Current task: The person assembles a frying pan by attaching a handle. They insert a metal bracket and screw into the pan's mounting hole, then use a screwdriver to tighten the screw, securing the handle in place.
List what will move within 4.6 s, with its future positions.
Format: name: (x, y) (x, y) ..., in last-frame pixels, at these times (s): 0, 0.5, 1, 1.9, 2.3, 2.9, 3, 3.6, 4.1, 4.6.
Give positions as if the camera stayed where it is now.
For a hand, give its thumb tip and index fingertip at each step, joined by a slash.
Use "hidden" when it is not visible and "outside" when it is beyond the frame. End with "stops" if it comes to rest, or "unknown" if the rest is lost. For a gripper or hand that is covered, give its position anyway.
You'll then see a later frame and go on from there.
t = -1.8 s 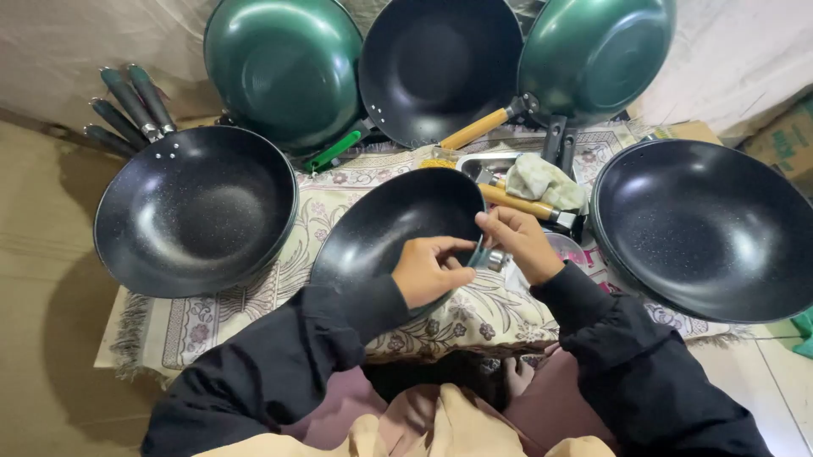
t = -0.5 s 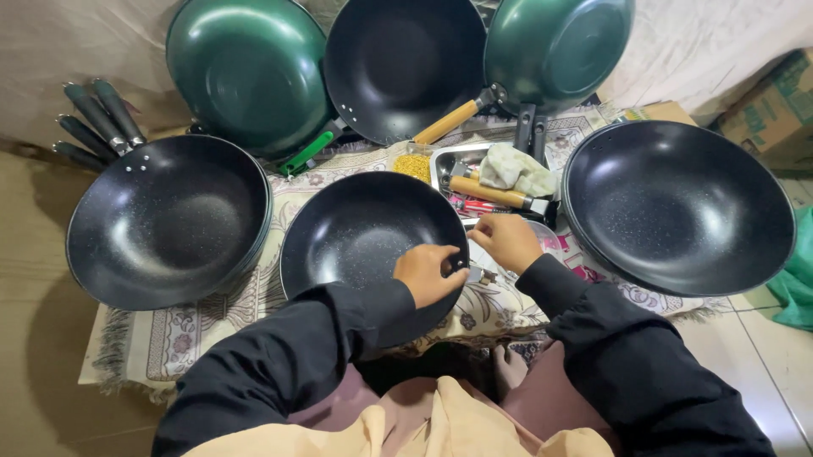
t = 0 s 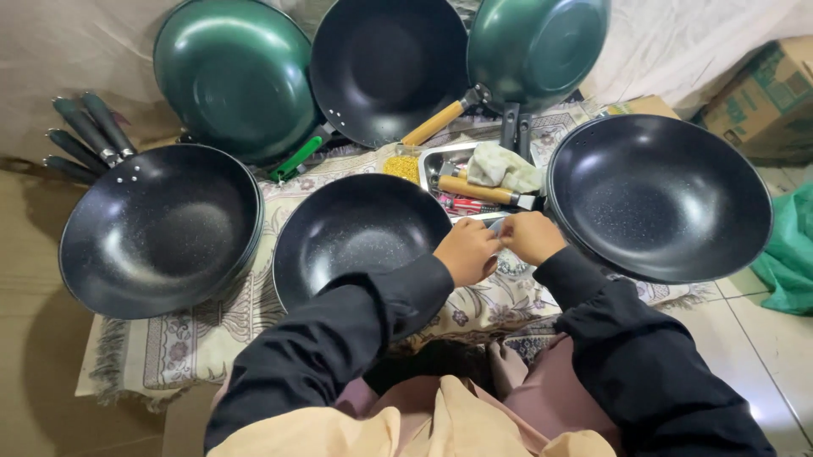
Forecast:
small silver screw: hidden hidden hidden (435, 223) (419, 224) (428, 241) (434, 256) hidden hidden (447, 267)
left hand: (495, 262)/(494, 251) (502, 258)/(495, 256) (505, 245)/(497, 240) (436, 231)/(434, 218) (418, 228)/(417, 225) (428, 243)/(427, 241) (432, 254)/(433, 252) (446, 280)/(448, 277) (444, 279)/(447, 276) (443, 269)/(445, 265)
right hand: (499, 240)/(503, 237) (498, 247)/(497, 244) (509, 235)/(507, 239) (440, 223)/(438, 223) (421, 223)/(421, 227) (437, 230)/(440, 227) (448, 227)/(450, 213) (444, 268)/(453, 218) (449, 268)/(450, 220) (450, 246)/(443, 205)

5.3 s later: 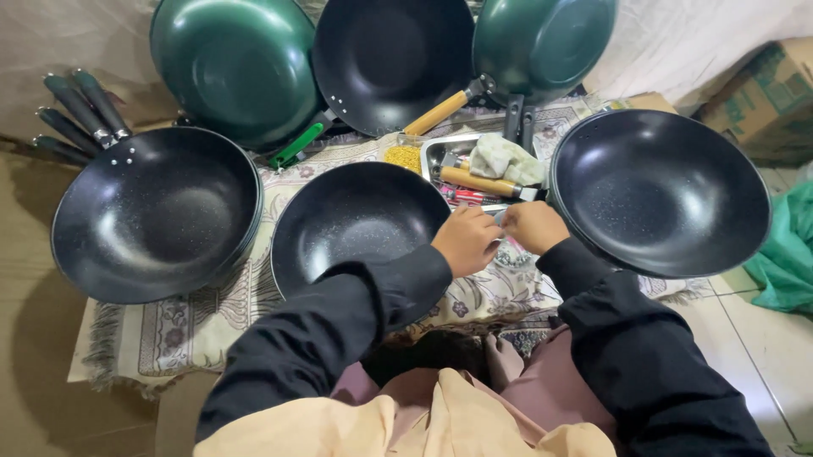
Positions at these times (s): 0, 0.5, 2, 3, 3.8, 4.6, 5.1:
small silver nut: hidden hidden (485, 213) (393, 208) (419, 207) hidden hidden
left hand: (498, 245)/(496, 238) (506, 247)/(502, 248) (481, 222)/(475, 220) (393, 208)/(397, 212) (414, 223)/(418, 218) (457, 282)/(444, 259) (435, 265)/(429, 244)
right hand: (507, 226)/(504, 224) (509, 237)/(508, 239) (480, 220)/(491, 216) (393, 211)/(394, 203) (421, 207)/(422, 198) (442, 229)/(449, 228) (439, 201)/(440, 202)

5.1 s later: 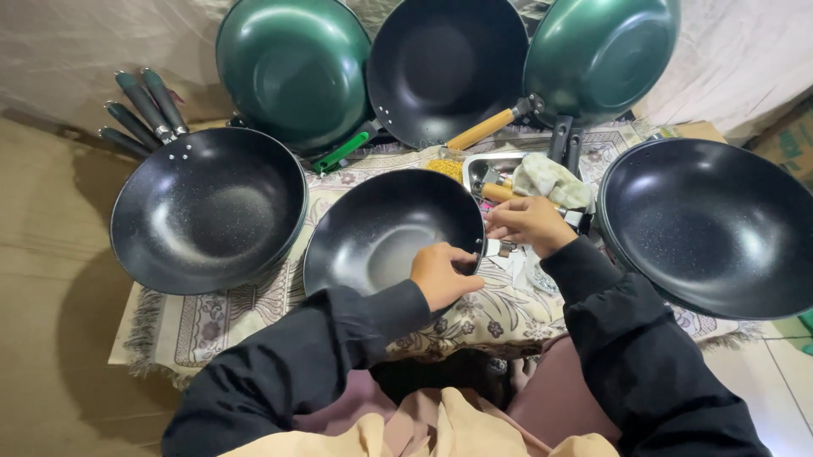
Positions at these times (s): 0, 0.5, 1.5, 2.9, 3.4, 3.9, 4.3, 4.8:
black frying pan with metal handle bracket: (394, 248) (378, 230) stops
left hand: (480, 281)/(473, 258) (451, 246)/(449, 222) (435, 239)/(436, 199) (435, 240)/(437, 201) (435, 241)/(437, 201) (438, 242)/(440, 204) (439, 242)/(441, 203) (435, 238)/(435, 198)
right hand: (488, 216)/(487, 217) (474, 205)/(476, 201) (445, 228)/(447, 219) (446, 229)/(449, 218) (445, 229)/(447, 220) (447, 226)/(452, 224) (456, 220)/(452, 242) (454, 229)/(452, 217)

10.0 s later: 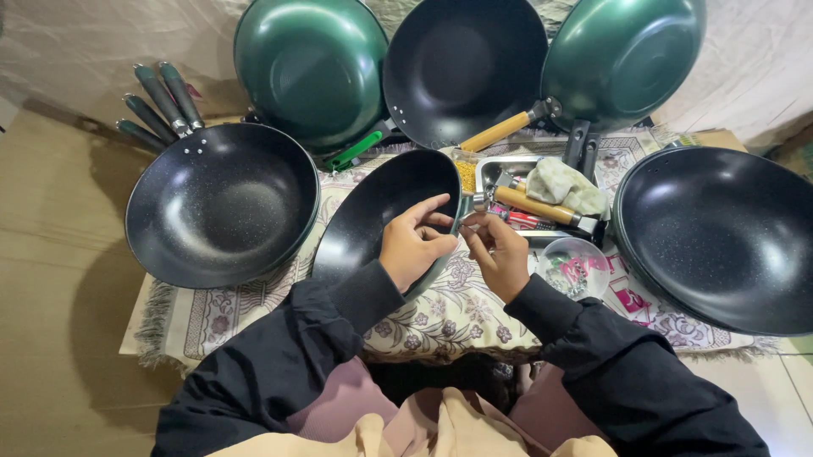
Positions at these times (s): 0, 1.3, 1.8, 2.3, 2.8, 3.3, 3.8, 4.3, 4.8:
black frying pan with metal handle bracket: (386, 230) (412, 253) (412, 252) (417, 276) (429, 276) (426, 268) stops
left hand: (452, 243)/(448, 196) (475, 243)/(490, 219) (492, 226)/(494, 202) (433, 197)/(433, 187) (380, 210)/(377, 198) (381, 205)/(375, 193) (425, 199)/(428, 178) (518, 217)/(514, 217) (510, 205)/(511, 208)
right hand: (465, 229)/(464, 225) (492, 261)/(498, 251) (492, 249)/(501, 245) (492, 251)/(499, 236) (498, 233)/(498, 213) (496, 228)/(496, 208) (522, 207)/(522, 198) (520, 223)/(523, 221) (515, 224)/(524, 208)

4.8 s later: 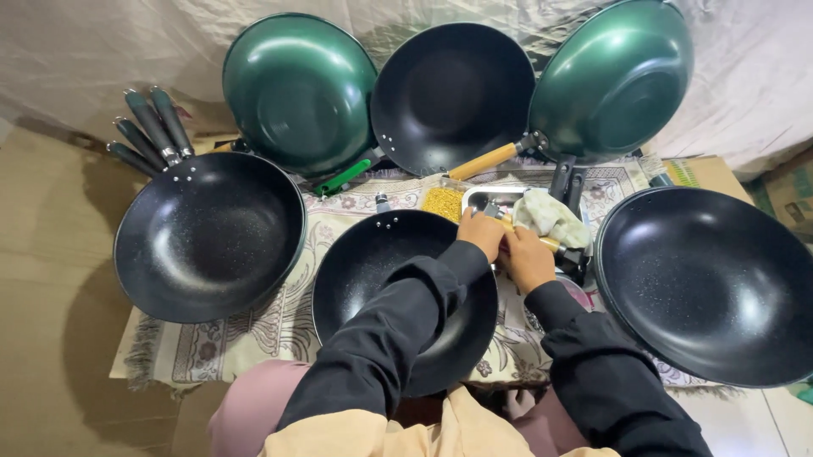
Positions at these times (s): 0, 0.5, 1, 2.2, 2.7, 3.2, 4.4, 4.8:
screwdriver with red flag-patterned handle: hidden (501, 240) (430, 254) (385, 275) stops
left hand: (495, 237)/(496, 239) (478, 243)/(487, 198) (396, 269)/(392, 253) (393, 269)/(386, 260) (397, 270)/(391, 262) (395, 269)/(387, 262) (401, 270)/(399, 278) (399, 268)/(394, 278)
right hand: (500, 255)/(509, 240) (503, 234)/(518, 229) (443, 234)/(437, 236) (371, 305)/(384, 266) (370, 320)/(386, 263) (377, 304)/(394, 284) (386, 284)/(387, 287) (380, 291)/(391, 293)

